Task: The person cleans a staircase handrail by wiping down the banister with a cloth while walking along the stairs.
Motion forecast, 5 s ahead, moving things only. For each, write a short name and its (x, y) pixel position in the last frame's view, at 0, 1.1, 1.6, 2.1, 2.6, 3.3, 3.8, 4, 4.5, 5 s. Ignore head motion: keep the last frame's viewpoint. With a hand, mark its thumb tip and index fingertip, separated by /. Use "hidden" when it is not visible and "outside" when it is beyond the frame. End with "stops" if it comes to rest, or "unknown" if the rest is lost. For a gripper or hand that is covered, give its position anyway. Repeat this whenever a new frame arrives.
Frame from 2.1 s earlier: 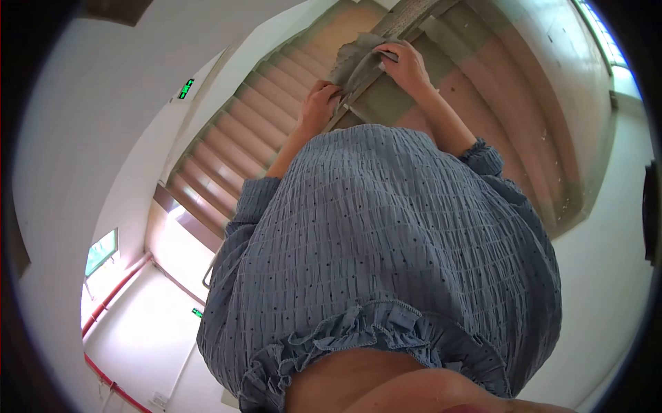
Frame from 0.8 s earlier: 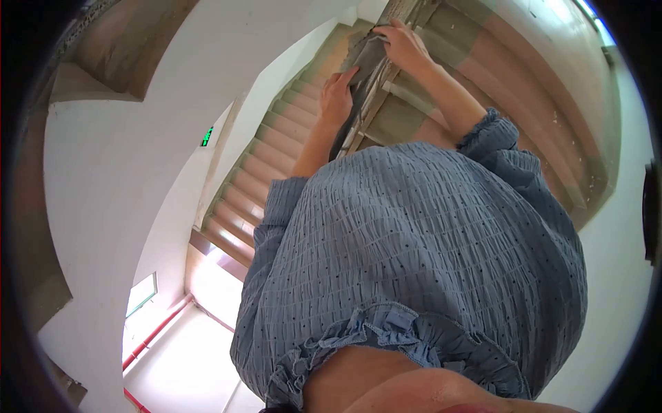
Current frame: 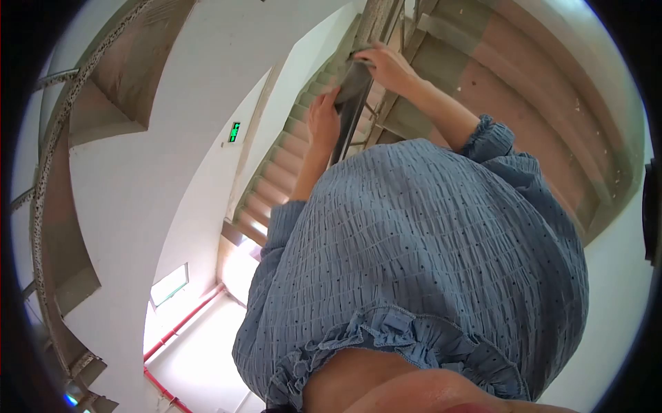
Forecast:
gray cleaning cloth: (352, 80) (369, 73) (378, 85) (371, 116) (345, 90) (314, 104) (326, 74) (331, 104) (307, 104) (271, 87)
left hand: (333, 104)/(342, 88) (365, 105)/(373, 94) (385, 108)/(390, 93) (364, 137)/(368, 128) (332, 123)/(337, 108) (303, 135)/(304, 111) (310, 101)/(315, 77) (317, 129)/(322, 105) (289, 140)/(294, 109) (262, 129)/(259, 96)
right hand: (374, 60)/(360, 48) (391, 63)/(392, 53) (384, 81)/(381, 76) (385, 108)/(379, 104) (360, 69)/(352, 61) (319, 77)/(311, 74) (336, 49)/(328, 43) (341, 81)/(333, 77) (322, 74)/(310, 71) (271, 53)/(258, 50)

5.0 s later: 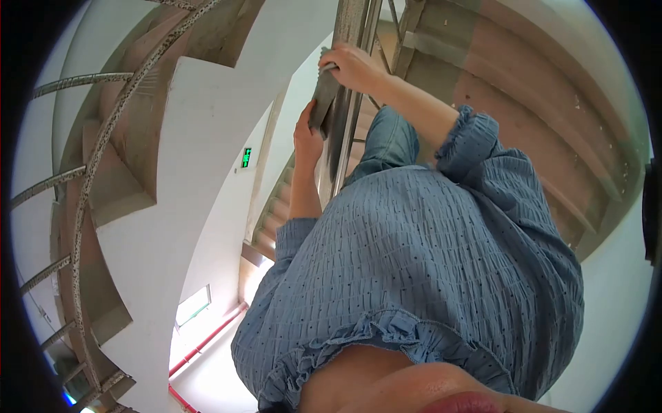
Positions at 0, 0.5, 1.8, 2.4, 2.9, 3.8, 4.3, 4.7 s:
gray cleaning cloth: (326, 95) (283, 92) (352, 127) (340, 131) (348, 125) (342, 130) (338, 129) (330, 129)
left hand: (310, 130)/(313, 101) (269, 136)/(270, 103) (334, 149)/(341, 130) (322, 153)/(326, 142) (335, 155)/(335, 146) (331, 135)/(325, 132) (321, 128)/(313, 127) (316, 120)/(311, 118)
right hand: (332, 68)/(322, 63) (292, 64)/(275, 58) (365, 107)/(357, 101) (356, 121)/(348, 114) (369, 119)/(368, 108) (360, 127)/(357, 109) (357, 124)/(355, 106) (348, 125)/(355, 110)

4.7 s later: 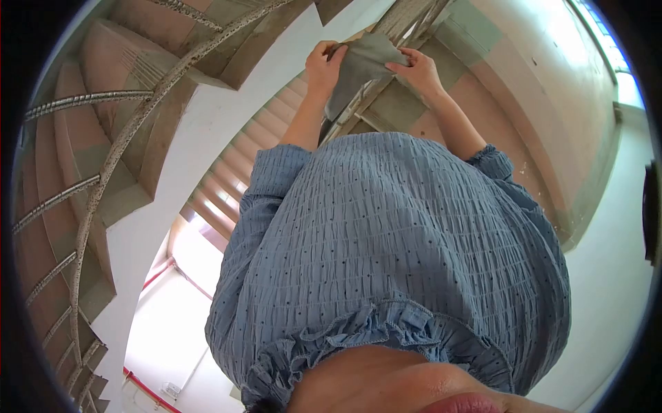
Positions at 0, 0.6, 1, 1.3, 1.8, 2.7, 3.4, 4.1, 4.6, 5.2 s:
gray cleaning cloth: (362, 65) (371, 70) (376, 64) (373, 61) (368, 70) (371, 53) (378, 55) (398, 43) (397, 42) (386, 58)
left hand: (349, 48)/(340, 45) (355, 101)/(347, 90) (359, 97)/(352, 87) (358, 94)/(352, 79) (339, 100)/(343, 90) (344, 77)/(347, 66) (350, 83)/(359, 72) (364, 74)/(373, 65) (362, 71)/(370, 59) (364, 96)/(364, 88)
right hand: (388, 65)/(396, 51) (394, 64)/(403, 47) (403, 59)/(395, 54) (393, 47)/(388, 43) (393, 64)/(381, 55) (394, 34)/(387, 25) (399, 42)/(389, 27) (426, 39)/(422, 26) (420, 38)/(422, 27) (402, 34)/(399, 16)

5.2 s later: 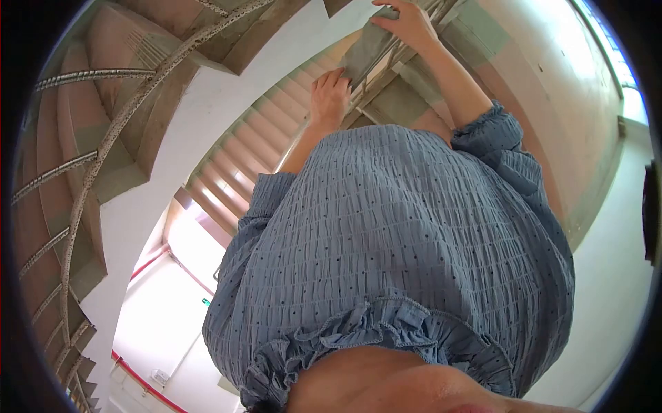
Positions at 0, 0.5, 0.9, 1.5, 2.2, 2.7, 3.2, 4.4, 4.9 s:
gray cleaning cloth: (368, 46) (362, 51) (350, 50) (342, 66) (344, 74) (380, 57) (395, 55) (342, 48) (295, 41)
left hand: (348, 88)/(348, 79) (346, 94)/(343, 87) (328, 83)/(327, 76) (316, 89)/(318, 81) (315, 104)/(322, 94) (354, 81)/(358, 71) (391, 77)/(395, 66) (314, 77)/(319, 63) (265, 80)/(271, 61)
right hand: (382, 20)/(378, 2) (383, 30)/(377, 21) (362, 42)/(359, 28) (364, 60)/(356, 49) (369, 69)/(358, 61) (399, 59)/(398, 48) (405, 49)/(399, 44) (365, 32)/(351, 21) (318, 31)/(311, 19)

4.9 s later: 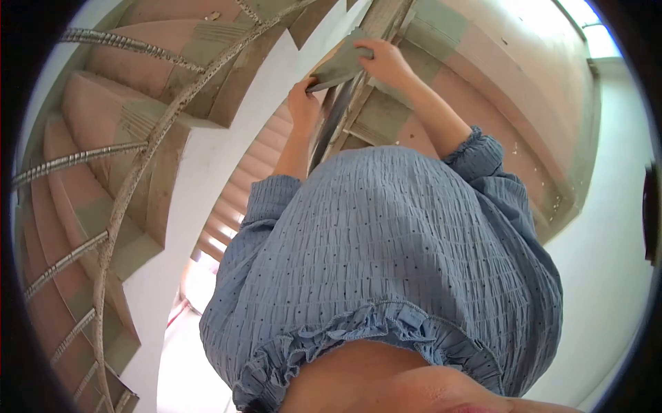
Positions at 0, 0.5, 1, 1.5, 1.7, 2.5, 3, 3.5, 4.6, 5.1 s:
gray cleaning cloth: (340, 63) (353, 18) outside outside (406, 31) (390, 74) (464, 43) (499, 80) (416, 31) (413, 27)
left hand: (307, 93)/(315, 77) (304, 55)/(315, 42) (372, 2)/outside (362, 7)/outside (352, 73)/(362, 55) (349, 114)/(356, 99) (454, 69)/(465, 56) (508, 100)/(516, 90) (368, 63)/(371, 47) (367, 57)/(374, 38)
right hand: (363, 59)/(357, 47) (385, 16)/outside outside outside (447, 21)/outside (432, 79)/(420, 57) (472, 56)/(466, 41) (488, 87)/(481, 76) (456, 29)/(444, 11) (444, 36)/(439, 18)

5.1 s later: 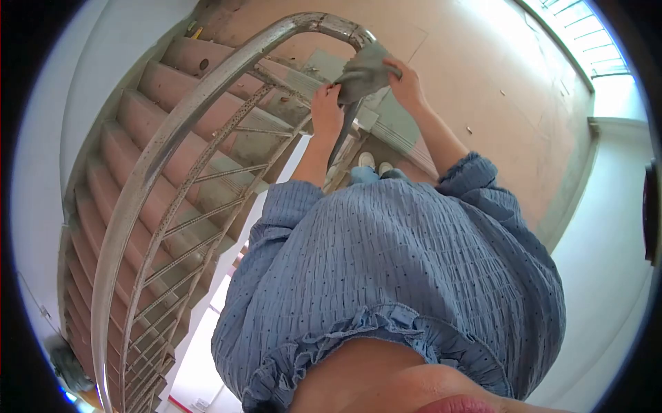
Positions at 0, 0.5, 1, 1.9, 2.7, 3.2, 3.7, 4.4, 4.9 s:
gray cleaning cloth: (365, 72) (392, 95) (424, 90) (436, 96) (347, 135) (364, 133) (342, 145) (394, 139) (417, 126)
left hand: (334, 103)/(338, 87) (374, 109)/(378, 99) (431, 117)/(437, 108) (425, 118)/(431, 113) (332, 149)/(332, 138) (344, 135)/(347, 124) (323, 156)/(324, 140) (376, 146)/(385, 134) (407, 130)/(418, 118)
right hand: (391, 73)/(385, 60) (408, 95)/(407, 88) (422, 92)/(419, 88) (452, 82)/(447, 79) (356, 130)/(356, 121) (379, 129)/(378, 125) (356, 135)/(355, 129) (405, 127)/(399, 121) (418, 109)/(413, 105)

